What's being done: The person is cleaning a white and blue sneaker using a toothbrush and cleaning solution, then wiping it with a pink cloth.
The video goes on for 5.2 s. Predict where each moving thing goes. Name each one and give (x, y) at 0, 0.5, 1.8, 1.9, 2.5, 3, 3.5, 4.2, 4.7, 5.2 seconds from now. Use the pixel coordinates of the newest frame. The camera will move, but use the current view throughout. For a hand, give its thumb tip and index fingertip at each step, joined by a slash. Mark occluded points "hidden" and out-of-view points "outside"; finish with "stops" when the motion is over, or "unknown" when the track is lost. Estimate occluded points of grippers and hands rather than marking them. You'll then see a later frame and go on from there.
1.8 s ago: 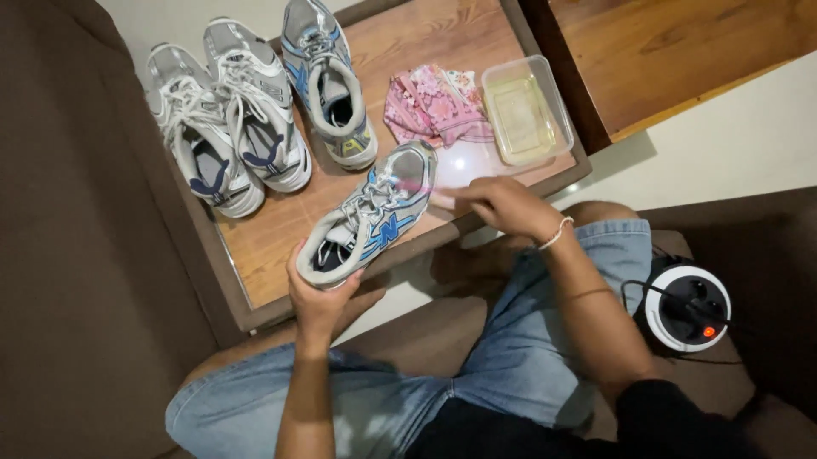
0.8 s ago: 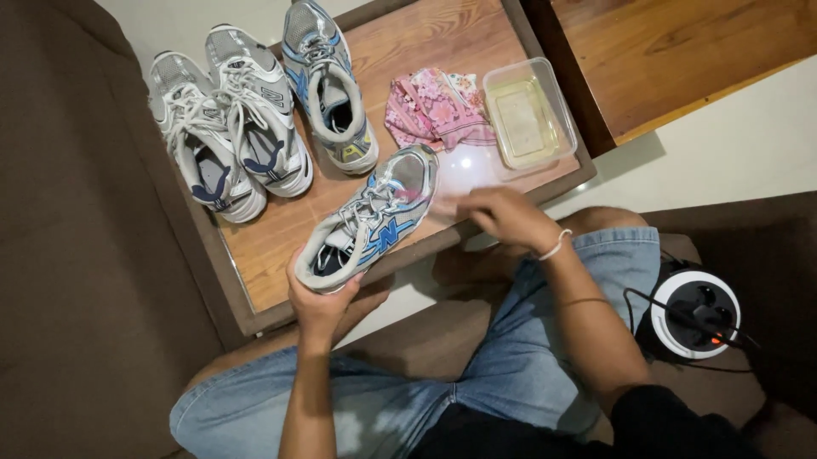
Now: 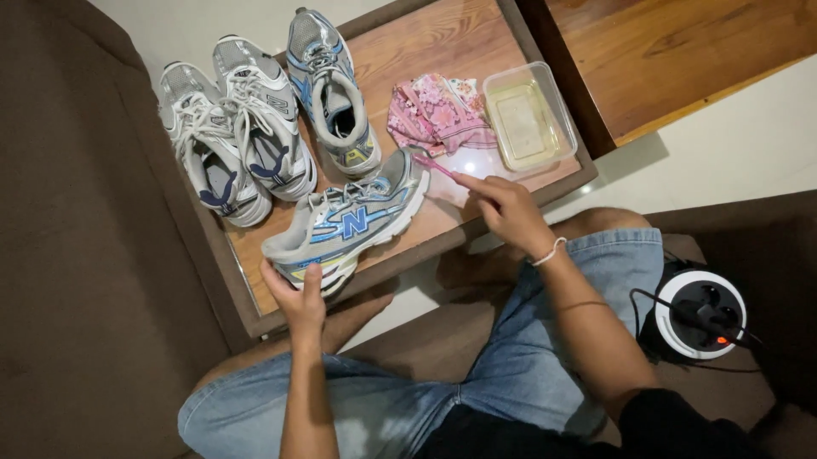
pink toothbrush: (446, 172) (415, 215) (435, 187) (434, 177) (418, 190) (394, 220) (374, 250) (412, 192) (454, 170) (440, 181)
left hand: (322, 261)/(271, 248) (305, 258)/(271, 248) (303, 258)/(271, 249) (302, 256)/(269, 247) (295, 260)/(269, 248) (286, 259)/(268, 248) (288, 261)/(275, 249) (288, 262)/(276, 249) (312, 263)/(286, 243) (314, 266)/(286, 245)
right hand: (478, 203)/(455, 181) (460, 227)/(435, 212) (464, 213)/(446, 201) (466, 208)/(447, 192) (453, 220)/(432, 208) (433, 241)/(409, 232) (421, 258)/(396, 252) (448, 224)/(427, 210) (484, 202)/(462, 183) (479, 201)/(459, 184)

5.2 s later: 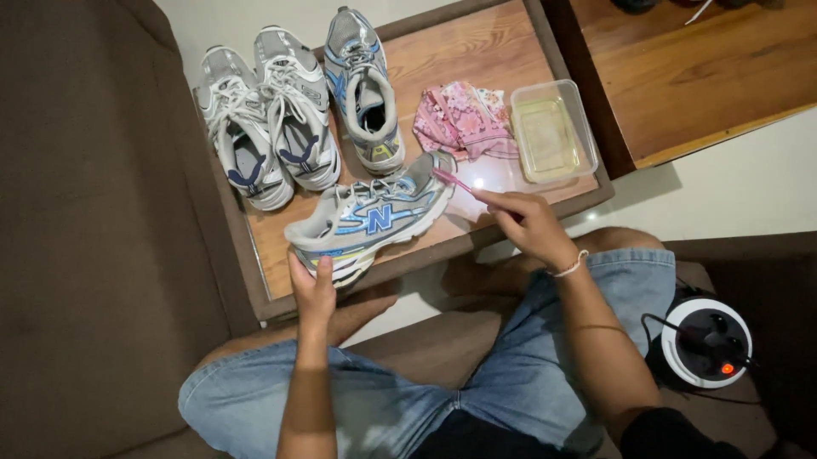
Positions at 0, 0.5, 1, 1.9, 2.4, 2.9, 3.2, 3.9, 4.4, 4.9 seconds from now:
white and blue sneaker: (371, 218) (370, 218) (388, 229) (384, 219) stops
pink toothbrush: (461, 185) (570, 132) (560, 144) (445, 204) (479, 187) (479, 179) (477, 176) stops
left hand: (328, 256)/(302, 233) (330, 258)/(296, 235) (370, 279)/(328, 236) (353, 260)/(319, 231) stops
right hand: (497, 208)/(479, 189) (573, 173)/(568, 143) (565, 181)/(561, 151) (481, 226)/(466, 214) (501, 216)/(486, 193) (507, 210)/(488, 188) (505, 203)/(488, 180) (499, 209)/(481, 183) (491, 210)/(478, 184) (490, 213)/(477, 187)

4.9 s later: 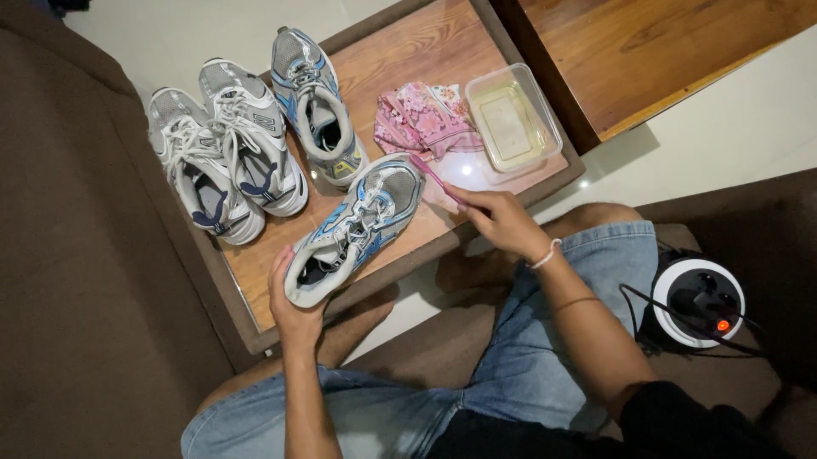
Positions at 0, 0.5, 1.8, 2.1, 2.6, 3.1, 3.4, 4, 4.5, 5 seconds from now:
pink toothbrush: (438, 180) (448, 179) (419, 198) (414, 207) (439, 177) (523, 117) (482, 133) (392, 223) (422, 178) (418, 208)
left hand: (340, 282)/(293, 252) (337, 283)/(292, 254) (331, 279)/(302, 269) (331, 276)/(296, 265) (331, 275)/(292, 258) (332, 280)/(301, 270) (341, 289)/(312, 280) (353, 277)/(296, 265) (387, 296)/(307, 273) (384, 300)/(315, 268)
right hand: (462, 211)/(445, 187) (481, 205)/(461, 181) (450, 229)/(432, 212) (448, 232)/(433, 219) (465, 215)/(448, 187) (528, 164)/(522, 136) (499, 183)/(489, 155) (436, 241)/(418, 233) (446, 219)/(430, 205) (451, 229)/(430, 212)

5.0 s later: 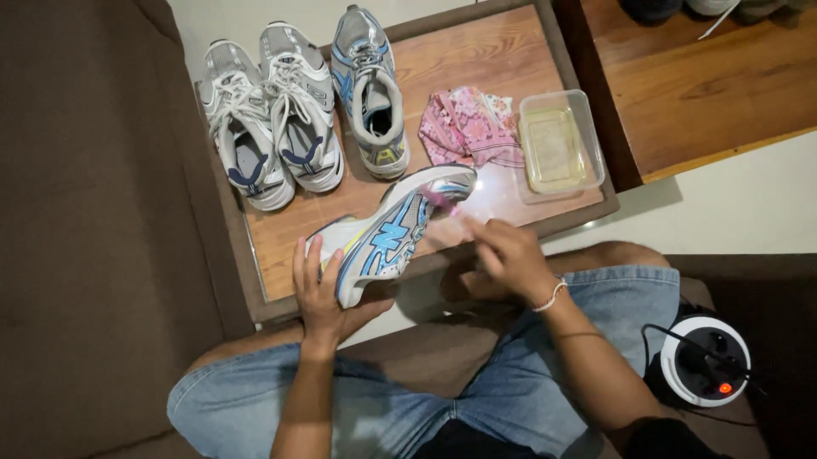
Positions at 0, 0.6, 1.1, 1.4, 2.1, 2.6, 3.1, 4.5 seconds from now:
white and blue sneaker: (388, 233) (411, 225) stops
pink toothbrush: (452, 210) (485, 185) (444, 231) (448, 230) (469, 206) (441, 241) (461, 221) (574, 155)
left hand: (399, 295)/(341, 249) (354, 271)/(372, 243) (378, 288)/(348, 237) (376, 293)/(351, 238) (382, 288)/(351, 236) (381, 287)/(352, 237) (383, 285)/(350, 237) (378, 281)/(348, 238)
right hand: (480, 238)/(463, 217) (499, 229)/(488, 209) (480, 254)/(470, 243) (485, 250)/(478, 247) (492, 237)/(484, 227) (479, 257)/(464, 250) (473, 249)/(459, 238) (578, 193)/(573, 161)

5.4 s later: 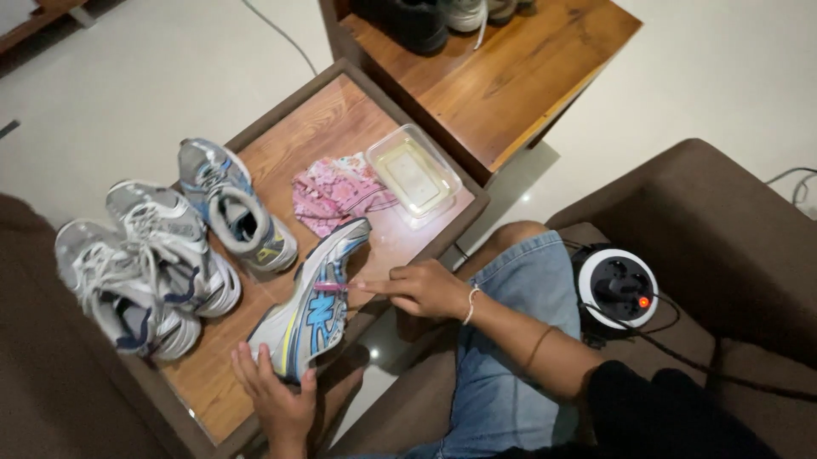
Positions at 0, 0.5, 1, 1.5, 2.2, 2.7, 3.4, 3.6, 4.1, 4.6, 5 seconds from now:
pink toothbrush: (346, 288) (371, 257) (360, 265) (345, 311) (360, 273) (363, 263) (336, 323) (356, 246) (341, 310) (309, 297) (294, 359)
left hand: (308, 371)/(262, 347) (310, 369)/(265, 346) (318, 367)/(268, 343) (317, 369)/(267, 344) (317, 368)/(268, 342) (317, 367)/(267, 342) (317, 369)/(268, 343) (316, 369)/(267, 343) (316, 368)/(267, 343) (322, 365)/(238, 353) (318, 367)/(233, 349)
right hand: (393, 287)/(378, 284) (400, 276)/(373, 266) (393, 285)/(377, 279) (384, 307)/(372, 306) (396, 280)/(378, 275) (388, 277)/(373, 274) (375, 315)/(362, 317) (395, 276)/(375, 269) (380, 310)/(360, 310) (354, 320)/(324, 311) (340, 356)/(307, 351)

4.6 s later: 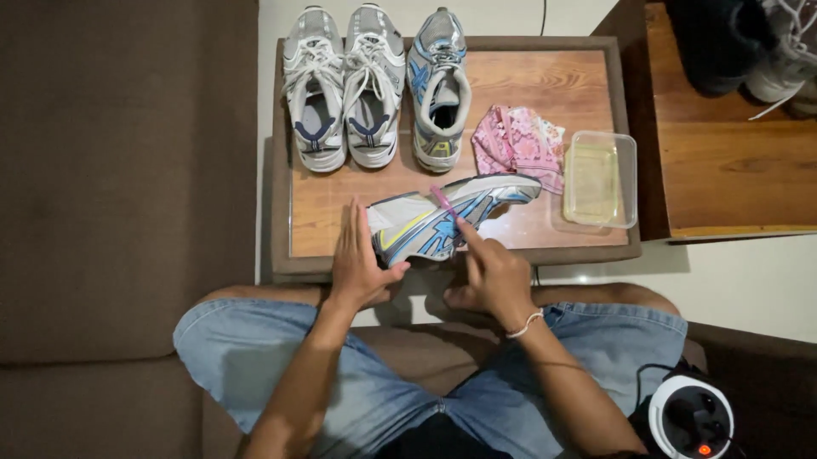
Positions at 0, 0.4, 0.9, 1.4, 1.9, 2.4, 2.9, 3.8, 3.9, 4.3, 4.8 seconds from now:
pink toothbrush: (451, 210) (404, 247) (414, 231) (508, 209) (616, 197) (582, 192) (492, 225) (495, 223) (447, 253) (456, 244) (516, 201)
right hand: (467, 257)/(455, 231) (438, 274)/(420, 249) (441, 274)/(426, 242) (517, 238)/(511, 225) (605, 236)/(613, 205) (568, 240)/(571, 219) (513, 266)/(507, 242) (500, 259)/(491, 234) (481, 277)/(464, 256) (483, 272)/(469, 253) (522, 245)/(517, 218)

